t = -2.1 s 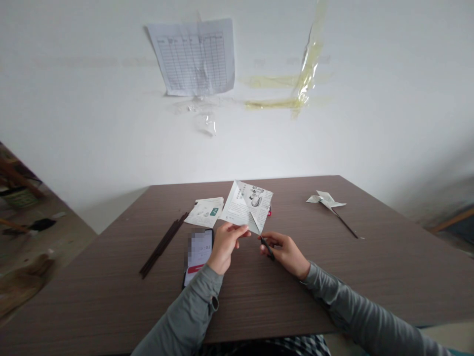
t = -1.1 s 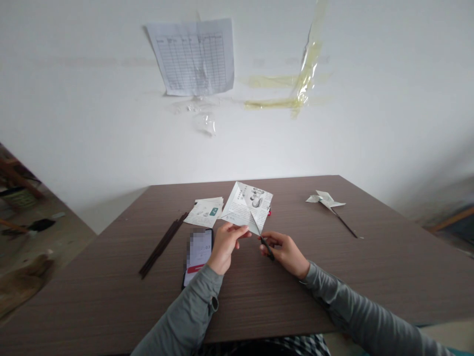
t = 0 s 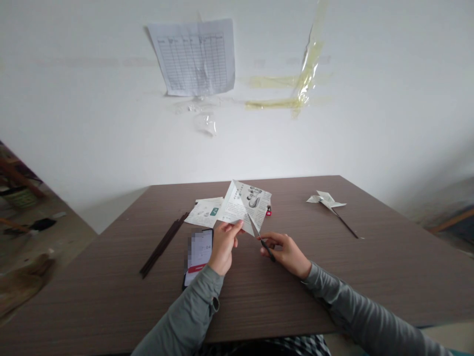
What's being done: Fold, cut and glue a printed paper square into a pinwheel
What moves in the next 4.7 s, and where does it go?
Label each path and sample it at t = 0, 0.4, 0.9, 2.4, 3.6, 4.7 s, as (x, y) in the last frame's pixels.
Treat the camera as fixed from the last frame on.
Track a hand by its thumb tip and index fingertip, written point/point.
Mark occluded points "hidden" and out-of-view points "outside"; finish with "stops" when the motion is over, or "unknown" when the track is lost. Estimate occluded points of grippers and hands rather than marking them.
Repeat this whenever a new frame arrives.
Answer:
printed paper square with diagonal cuts: (244, 206) (246, 209) (256, 218) (257, 220) (255, 217) (244, 209)
black-handled scissors: (261, 238) (274, 229) (285, 216) (280, 221) (277, 223) (275, 229)
left hand: (249, 220)/(239, 226) (247, 220)/(241, 223) (252, 228)/(248, 228) (251, 229)/(248, 227) (256, 229)/(251, 228) (248, 225)/(243, 224)
right hand: (252, 249)/(256, 247) (265, 233)/(268, 227) (277, 221)/(279, 216) (270, 227)/(276, 219) (265, 227)/(272, 220) (268, 231)/(269, 227)

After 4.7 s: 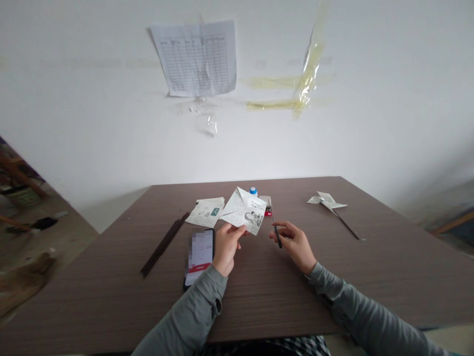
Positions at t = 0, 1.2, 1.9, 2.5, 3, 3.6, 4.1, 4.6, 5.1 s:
printed paper square with diagonal cuts: (244, 210) (231, 203) (231, 204) (230, 204) (231, 203) stops
black-handled scissors: (276, 229) (263, 244) stops
left hand: (249, 225)/(244, 225) (239, 218)/(231, 221) (240, 217)/(231, 221) (238, 217)/(231, 220) (240, 216)/(231, 220) (240, 216)/(231, 221) (239, 216)/(231, 221) (242, 218)/(232, 224) (243, 218)/(232, 224)
right hand: (268, 231)/(270, 227) (257, 256)/(260, 251) stops

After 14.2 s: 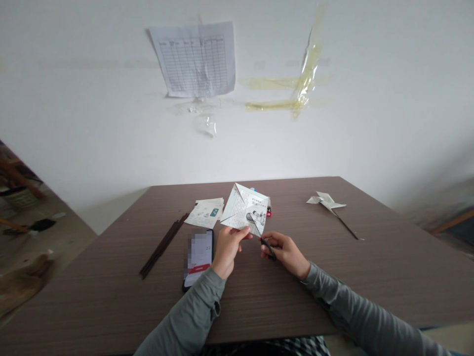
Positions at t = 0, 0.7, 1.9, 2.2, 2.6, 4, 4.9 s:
printed paper square with diagonal cuts: (246, 208) (246, 210) (239, 212) (238, 214) (248, 219) (258, 226) (257, 220)
black-handled scissors: (262, 239) (262, 239) (260, 243) (268, 241) (282, 223) (286, 217) (280, 224)
left hand: (254, 226)/(245, 228) (252, 227)/(247, 227) (244, 216)/(236, 224) (242, 213)/(235, 223) (249, 220)/(242, 228) (259, 240)/(255, 237) (249, 232)/(245, 227)
right hand: (254, 249)/(258, 243) (253, 248)/(259, 243) (254, 256)/(257, 249) (263, 252)/(263, 247) (273, 227)/(274, 222) (275, 224)/(280, 217) (272, 230)/(275, 222)

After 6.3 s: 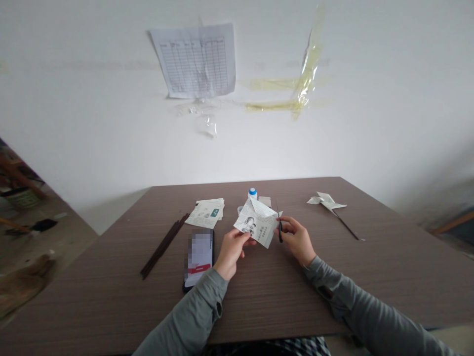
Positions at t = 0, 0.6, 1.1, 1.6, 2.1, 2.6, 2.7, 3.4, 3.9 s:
printed paper square with diagonal cuts: (257, 221) (257, 219) (251, 217) (244, 211) (235, 206) (233, 206) stops
black-handled scissors: (280, 223) (278, 225) (277, 225) (274, 231) (269, 237) (264, 242) stops
left hand: (255, 233)/(252, 232) (259, 237)/(255, 232) (254, 235)/(250, 229) (249, 227)/(243, 226) (245, 221)/(236, 225) (243, 220)/(235, 223) stops
right hand: (270, 228)/(276, 221) (267, 228)/(274, 220) (271, 230)/(272, 222) (268, 233)/(267, 229) (263, 242)/(262, 238) (259, 253)/(258, 246) (259, 253)/(258, 247) stops

